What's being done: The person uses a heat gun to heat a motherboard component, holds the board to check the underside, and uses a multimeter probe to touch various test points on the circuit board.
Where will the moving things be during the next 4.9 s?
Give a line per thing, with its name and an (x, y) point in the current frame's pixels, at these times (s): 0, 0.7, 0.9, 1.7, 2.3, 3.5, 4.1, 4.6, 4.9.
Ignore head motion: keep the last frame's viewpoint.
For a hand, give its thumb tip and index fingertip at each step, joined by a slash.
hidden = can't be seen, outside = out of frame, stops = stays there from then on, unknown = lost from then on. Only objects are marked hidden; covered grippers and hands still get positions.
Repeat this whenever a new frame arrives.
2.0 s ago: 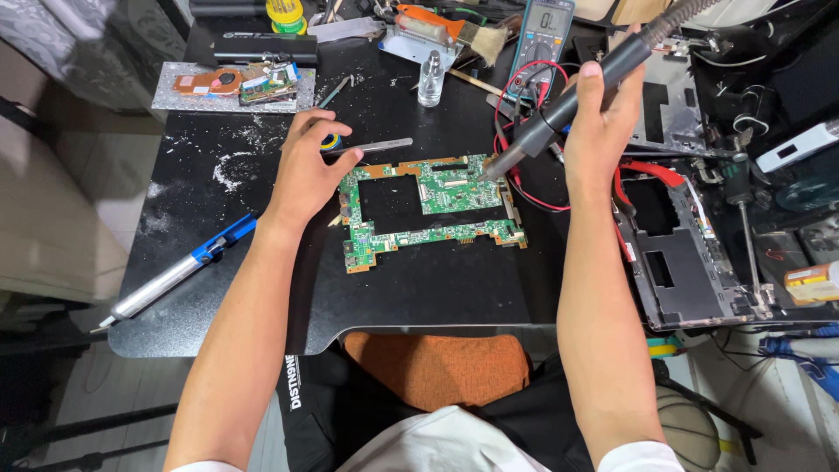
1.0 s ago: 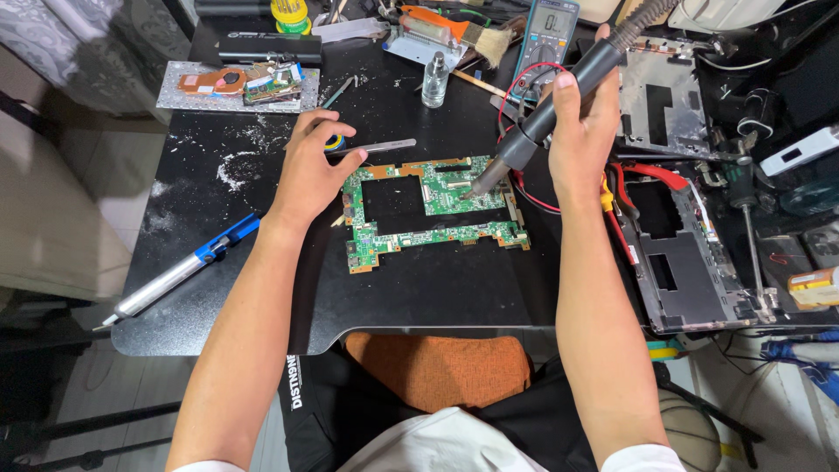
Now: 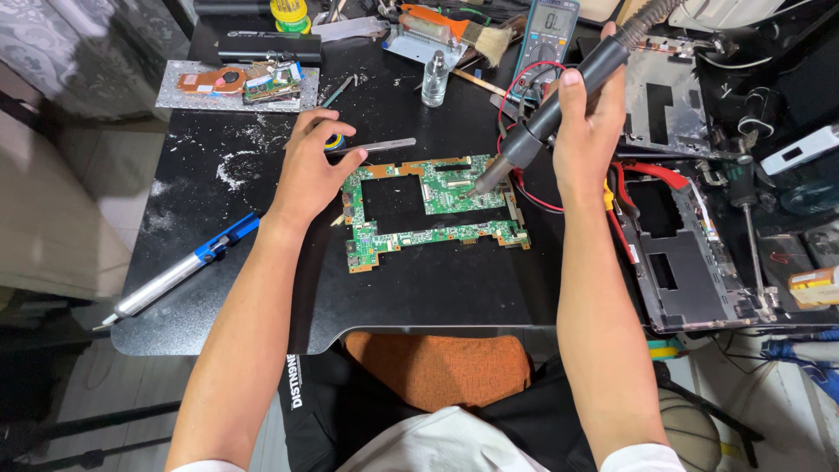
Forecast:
black hot air gun with hose: (552, 114) (529, 121) (529, 121) (518, 113) (533, 106) (575, 103) (594, 106) (593, 116) (583, 121)
right hand: (570, 75)/(611, 29) (544, 83)/(578, 37) (543, 84)/(577, 36) (528, 86)/(576, 36) (547, 79)/(596, 38) (597, 69)/(648, 37) (614, 69)/(667, 33) (611, 73)/(645, 29) (597, 78)/(621, 32)

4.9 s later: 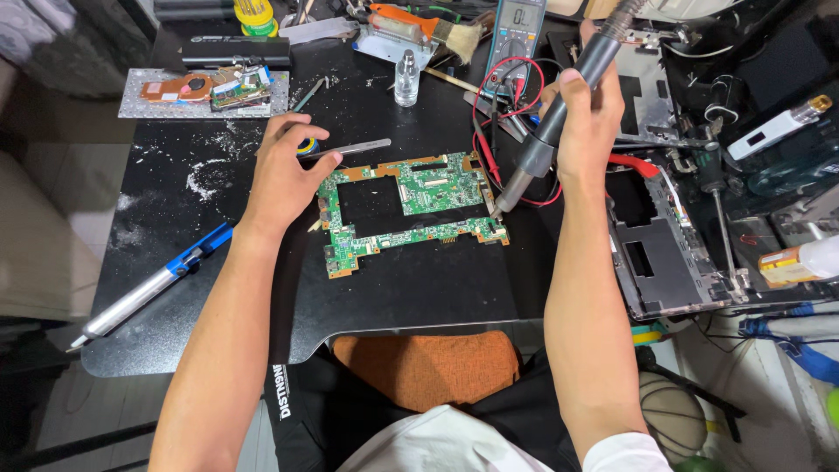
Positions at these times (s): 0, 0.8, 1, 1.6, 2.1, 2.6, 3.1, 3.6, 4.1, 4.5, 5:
black hot air gun with hose: (556, 118) (533, 125) (524, 125) (504, 129) (491, 134) (477, 137) (463, 144) (453, 147) (433, 155) (422, 160) (411, 170)
right hand: (567, 74)/(589, 27) (538, 81)/(553, 34) (530, 81)/(547, 32) (507, 86)/(524, 38) (494, 91)/(514, 41) (481, 96)/(499, 44) (466, 105)/(483, 52) (456, 107)/(477, 57) (438, 116)/(457, 66) (427, 127)/(447, 73) (411, 142)/(432, 83)

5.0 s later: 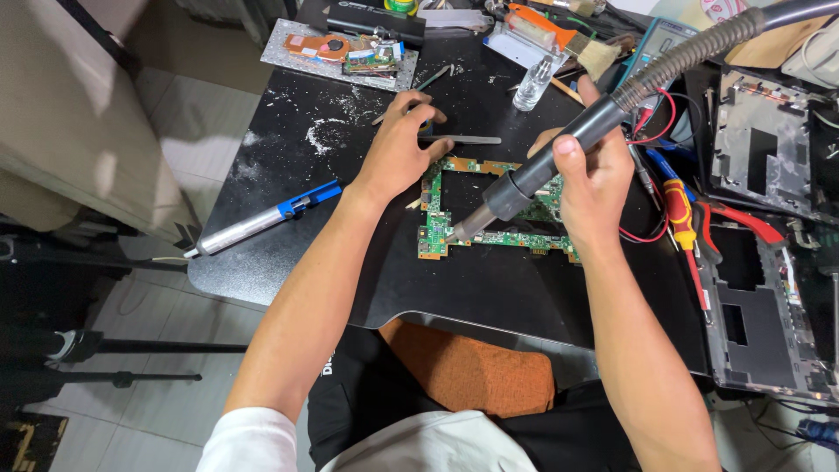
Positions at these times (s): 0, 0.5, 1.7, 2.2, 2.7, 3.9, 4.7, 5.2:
black hot air gun with hose: (540, 168) (536, 168) (542, 142) (544, 138) (545, 132) (561, 134) (563, 133) (587, 132)
left hand: (452, 149)/(442, 123) (451, 149)/(441, 122) (411, 109)/(423, 98) (414, 109)/(423, 98) stops
right hand: (559, 140)/(585, 85) (554, 142)/(581, 86) (564, 121)/(606, 77) (564, 121)/(608, 79) (565, 121)/(609, 78) (583, 117)/(627, 76) (582, 116)/(624, 73) (614, 107)/(656, 70)

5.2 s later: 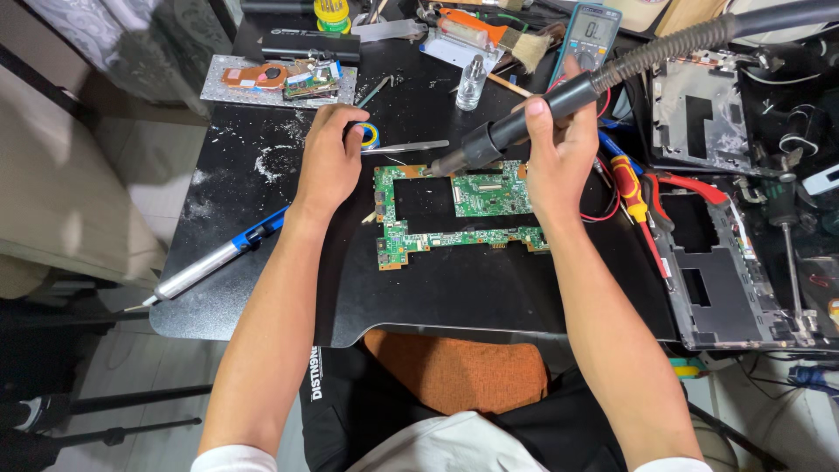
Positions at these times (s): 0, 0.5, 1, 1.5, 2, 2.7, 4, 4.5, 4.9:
black hot air gun with hose: (516, 127) (520, 127) (531, 125) (554, 121) (560, 123) (557, 131) (577, 132) (597, 132) (619, 129)
right hand: (535, 101)/(569, 62) (537, 101)/(574, 60) (550, 96)/(589, 57) (579, 89)/(620, 56) (584, 88)/(625, 56) (580, 90)/(607, 62) (600, 90)/(624, 62) (625, 86)/(655, 55) (651, 82)/(681, 53)

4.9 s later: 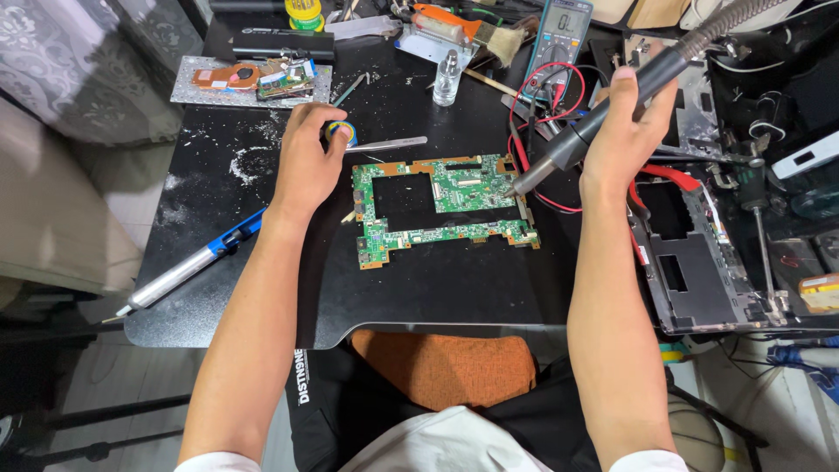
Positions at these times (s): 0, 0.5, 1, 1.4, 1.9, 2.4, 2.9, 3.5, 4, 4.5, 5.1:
black hot air gun with hose: (595, 121) (586, 123) (579, 126) (578, 126) (578, 124) (569, 127) (598, 119) (607, 118) (590, 113) (562, 113) (532, 114)
right hand: (625, 72)/(653, 43) (616, 73)/(643, 48) (605, 74)/(630, 47) (604, 75)/(628, 48) (606, 73)/(629, 50) (593, 78)/(617, 53) (627, 75)/(650, 50) (642, 73)/(678, 46) (621, 72)/(664, 44) (586, 77)/(630, 42) (552, 85)/(593, 45)

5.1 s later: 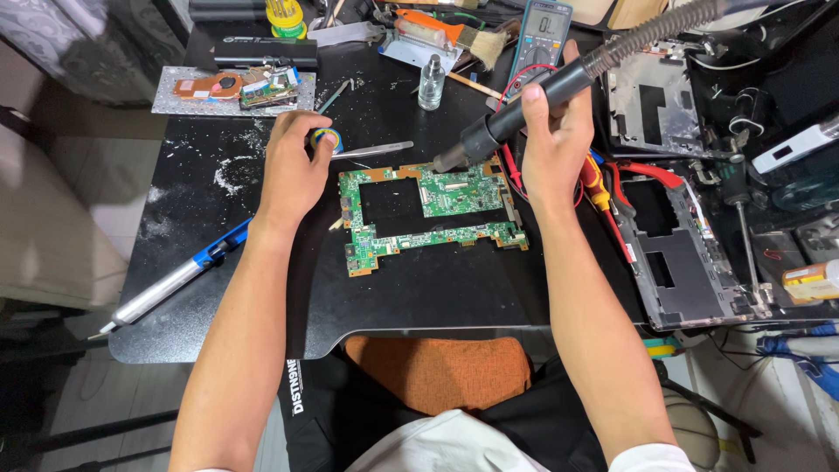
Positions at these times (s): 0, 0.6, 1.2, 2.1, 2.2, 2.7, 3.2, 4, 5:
black hot air gun with hose: (514, 117) (575, 110) (571, 95) (478, 4) outside outside outside outside outside
left hand: (332, 136)/(326, 122) (331, 135)/(326, 120) (317, 126)/(313, 115) (467, 39)/(486, 32) (473, 15)/(489, 17) outside (575, 14)/outside (460, 84)/(490, 12) (416, 91)/(432, 20)
right hand: (532, 87)/(570, 47) (605, 71)/(654, 39) (619, 73)/(636, 42) (569, 30)/(521, 40) (566, 36)/(521, 52) (629, 13)/outside (600, 57)/(637, 15) outside (514, 0)/outside

